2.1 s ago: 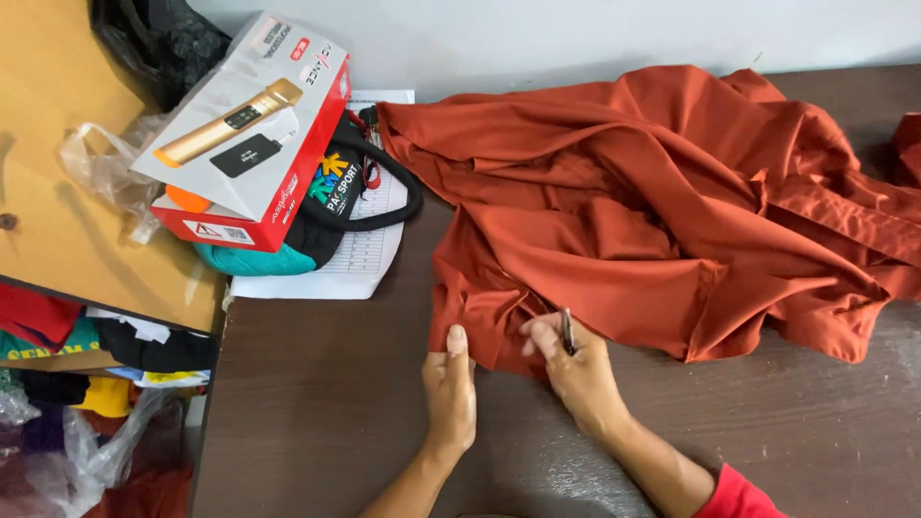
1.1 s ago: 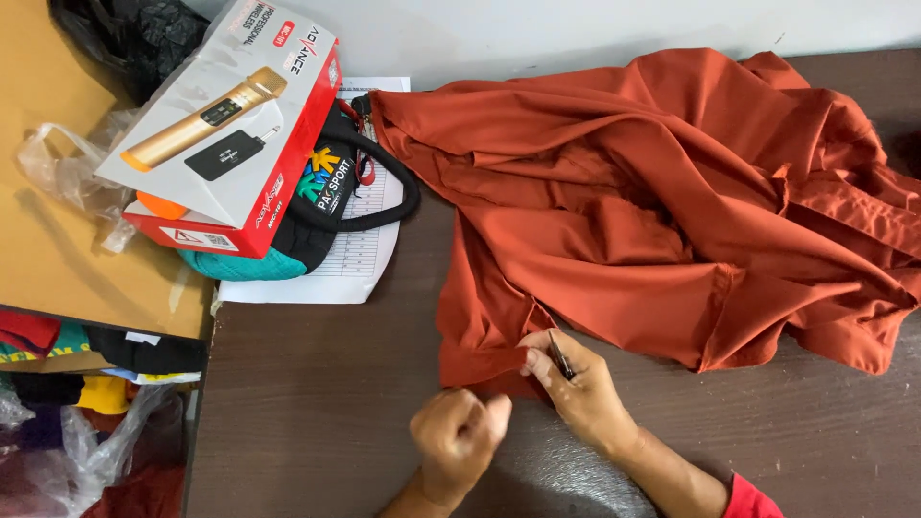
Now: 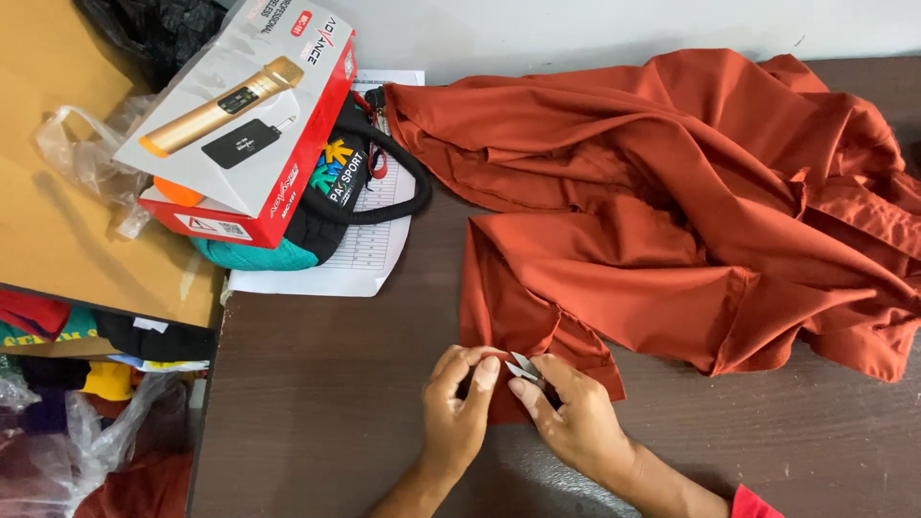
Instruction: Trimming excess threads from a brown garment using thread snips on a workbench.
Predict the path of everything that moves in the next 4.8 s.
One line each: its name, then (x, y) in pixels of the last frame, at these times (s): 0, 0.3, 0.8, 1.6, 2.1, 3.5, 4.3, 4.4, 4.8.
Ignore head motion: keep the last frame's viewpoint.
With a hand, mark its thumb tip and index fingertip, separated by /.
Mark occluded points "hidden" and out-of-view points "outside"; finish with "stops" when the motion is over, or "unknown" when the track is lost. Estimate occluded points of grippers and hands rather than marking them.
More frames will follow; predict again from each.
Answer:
rust-brown shirt: (691, 216) (690, 215) (692, 214) (689, 211) (691, 212) (691, 214) (686, 259) (690, 260) (669, 264)
metal thread snips: (531, 374) (531, 371) (542, 363) (590, 339) (592, 343) (590, 324) (503, 467) (504, 465) hidden
left hand: (488, 360)/(501, 358) (488, 362)/(504, 359) (501, 367)/(510, 363) (492, 367)/(491, 332) (491, 364)/(482, 321) (380, 349)/(391, 360) (405, 336)/(400, 328) (438, 339)/(424, 320) (383, 326)/(365, 325)
right hand: (517, 385)/(523, 366) (520, 384)/(527, 379) (522, 371)/(537, 386) (550, 348)/(561, 348) (564, 352)/(561, 342) (571, 327)/(593, 277) (495, 483)/(501, 479) (492, 482)/(494, 475) (534, 516)/(510, 509)

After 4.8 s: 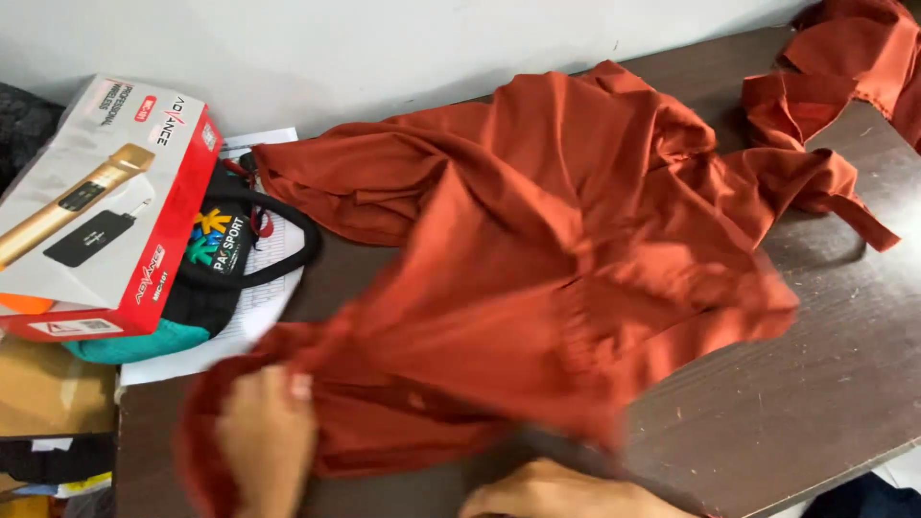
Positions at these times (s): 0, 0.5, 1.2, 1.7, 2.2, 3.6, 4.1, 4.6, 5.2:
rust-brown shirt: (554, 259) (487, 279) (480, 290) (443, 284) (464, 282) (372, 39) (433, 154) (489, 259) (483, 260)
metal thread snips: hidden hidden (735, 416) (712, 366) (673, 351) hidden hidden hidden hidden
left hand: (299, 383)/(281, 387) (329, 484)/(309, 463) (354, 450)/(363, 445) (270, 367)/(287, 322) (324, 488)/(330, 464) outside unknown
right hand: outside (686, 438)/(694, 397) (700, 411)/(695, 416) (696, 298)/(644, 278) (662, 352)/(667, 339) unknown

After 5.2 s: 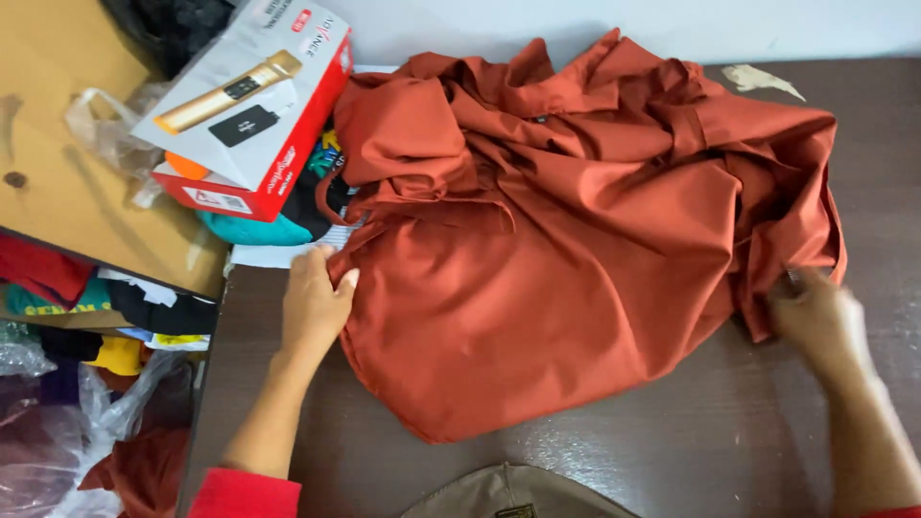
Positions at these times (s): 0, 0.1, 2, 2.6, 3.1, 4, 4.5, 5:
rust-brown shirt: (568, 223) (571, 230) (549, 223) (582, 236) (561, 231) (561, 234) (568, 239) (571, 234)
metal thread snips: hidden hidden hidden (532, 386) (521, 382) (563, 350) (528, 381) (517, 360)
left hand: (353, 275)/(331, 250) (358, 290)/(347, 272) (498, 342)/(497, 348) (478, 335)/(471, 344) (479, 337)/(478, 348) (474, 340)/(468, 349) (475, 334)/(465, 344) (497, 360)/(506, 338)
right hand: (777, 290)/(779, 298) (790, 267)/(789, 270) outside (506, 394)/(519, 380) (501, 393)/(508, 376) (545, 354)/(562, 363) (500, 378)/(488, 368) (525, 354)/(511, 347)

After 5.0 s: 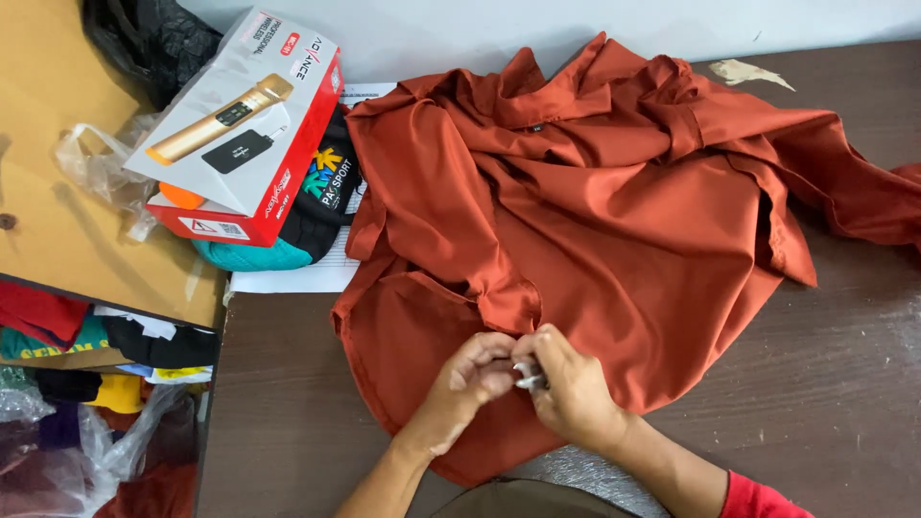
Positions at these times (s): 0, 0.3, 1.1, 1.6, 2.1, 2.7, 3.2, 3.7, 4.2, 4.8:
rust-brown shirt: (576, 242) (571, 239) (564, 241) (555, 244) (564, 246) (558, 246) (557, 246) (563, 243) (557, 242) (594, 234)
metal thread snips: (530, 374) (562, 343) (531, 359) (598, 432) (611, 440) (558, 391) (627, 333) (622, 335) (554, 454) (569, 430)
left hand: (510, 376)/(517, 352) (513, 369)/(506, 348) (514, 371)/(514, 363) (488, 379)/(499, 381) (487, 325)/(511, 297) (429, 300)/(394, 285) (515, 388)/(521, 384) (537, 401)/(539, 411) (375, 364)/(357, 331) (525, 450)/(487, 435)
right hand: (537, 367)/(522, 361) (530, 344)/(531, 356) (532, 367)/(537, 356) (578, 445)/(581, 385) (597, 454)/(589, 392) (538, 399)/(551, 332) (594, 332)/(582, 327) (592, 330)/(579, 328) (540, 458)/(524, 413) (558, 417)/(556, 375)

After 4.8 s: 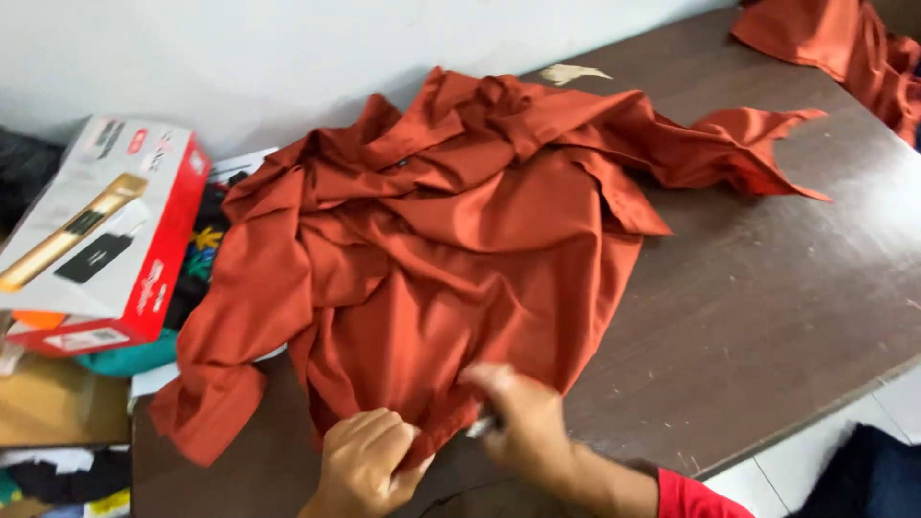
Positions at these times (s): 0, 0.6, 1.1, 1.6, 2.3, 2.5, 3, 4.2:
rust-brown shirt: (439, 245) (456, 255) (388, 265) (396, 255) (390, 271) stops
metal thread snips: (485, 423) (543, 404) (595, 424) (621, 363) (799, 391) (861, 401) hidden (589, 401)
right hand: (474, 415)/(461, 377) (551, 404)/(519, 363) (589, 429)/(571, 410) (582, 375)/(619, 362) (834, 399)/(828, 413) (818, 375)/(832, 351) (608, 385)/(582, 404) (588, 373)/(563, 403)

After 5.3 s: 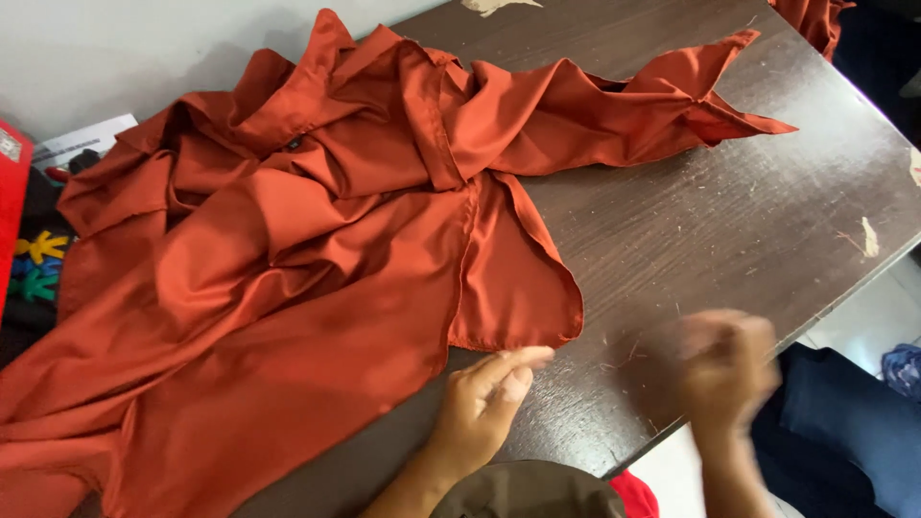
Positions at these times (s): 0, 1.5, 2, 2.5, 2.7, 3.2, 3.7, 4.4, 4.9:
rust-brown shirt: (288, 259) (287, 257) (287, 257) (315, 247) (328, 234) (359, 222) (332, 276) (281, 317) (315, 302)
metal thread snips: hidden (838, 279) (616, 196) (547, 136) (540, 134) (548, 136) (471, 298) (442, 348) (433, 469)
left hand: (522, 373)/(550, 356) (540, 466)/(552, 425) unknown
right hand: (719, 331)/(692, 335) (828, 294)/(826, 293) (616, 199)/(611, 175) (545, 139)/(544, 121) (541, 141)/(540, 121) (547, 132)/(545, 115) (439, 287)/(422, 283) (402, 358)/(404, 360) (407, 516)/(417, 485)

